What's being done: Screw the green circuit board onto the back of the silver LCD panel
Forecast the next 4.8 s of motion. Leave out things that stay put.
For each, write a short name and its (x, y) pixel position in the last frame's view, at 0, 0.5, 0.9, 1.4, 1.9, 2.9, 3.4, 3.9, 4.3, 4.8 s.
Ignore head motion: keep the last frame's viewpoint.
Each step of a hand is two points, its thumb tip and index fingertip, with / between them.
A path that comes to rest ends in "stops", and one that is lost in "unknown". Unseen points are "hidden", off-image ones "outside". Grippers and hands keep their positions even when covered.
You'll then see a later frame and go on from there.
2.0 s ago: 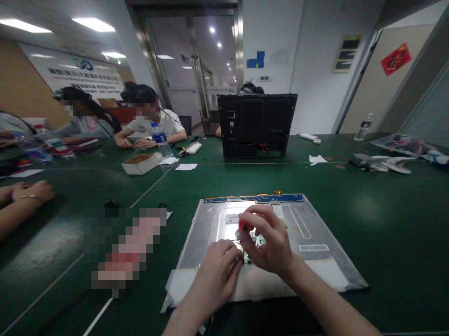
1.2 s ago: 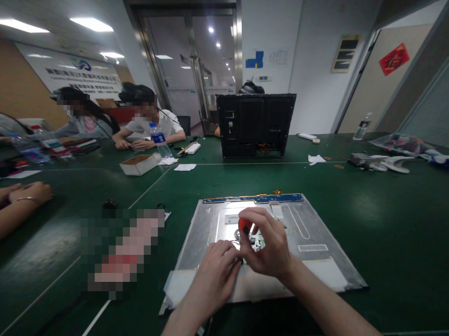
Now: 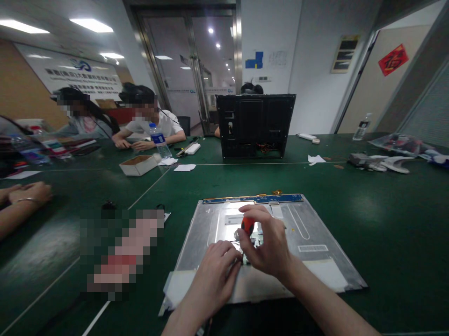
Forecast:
orange and black screwdriver: (248, 227) (247, 230) (244, 229) (245, 230) (242, 226) stops
right hand: (242, 233)/(242, 218) (239, 234)/(242, 220) (239, 237)/(237, 218) (235, 236)/(238, 220) (241, 235)/(234, 214) (236, 238)/(232, 216) (240, 235)/(232, 210) (238, 234)/(232, 209) (234, 234)/(232, 216) (234, 237)/(233, 213)

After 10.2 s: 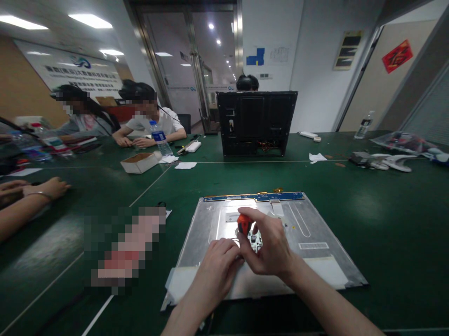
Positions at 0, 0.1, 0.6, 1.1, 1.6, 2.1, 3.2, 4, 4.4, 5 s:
orange and black screwdriver: (244, 226) (244, 226) (245, 227) (253, 226) (273, 207) (298, 193) (306, 192) (302, 194) stops
left hand: (237, 258)/(245, 259) (236, 258)/(245, 259) (236, 259)/(244, 259) (238, 260)/(244, 259) (240, 257)/(243, 257) (236, 238)/(237, 240) (282, 220)/(280, 221) (279, 225)/(282, 227) (283, 226)/(283, 227) (278, 226)/(279, 226)
right hand: (241, 237)/(238, 213) (241, 236)/(239, 214) (237, 233)/(238, 213) (245, 230)/(248, 212) (267, 204)/(276, 187) (298, 184)/(309, 182) (311, 180)/(312, 190) (307, 183)/(308, 191) stops

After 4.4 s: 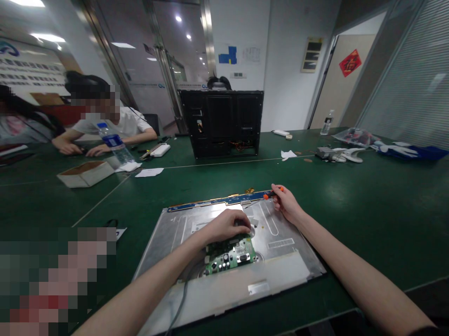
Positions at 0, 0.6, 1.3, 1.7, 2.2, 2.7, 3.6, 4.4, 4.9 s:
orange and black screwdriver: (269, 196) (268, 195) (268, 195) (269, 195) (262, 188) (255, 205) (254, 205) stops
right hand: (271, 184)/(274, 191) (270, 184)/(275, 191) (269, 186)/(274, 190) (271, 185)/(278, 192) (256, 185)/(261, 177) (251, 206)/(252, 189) (251, 209)/(253, 186) stops

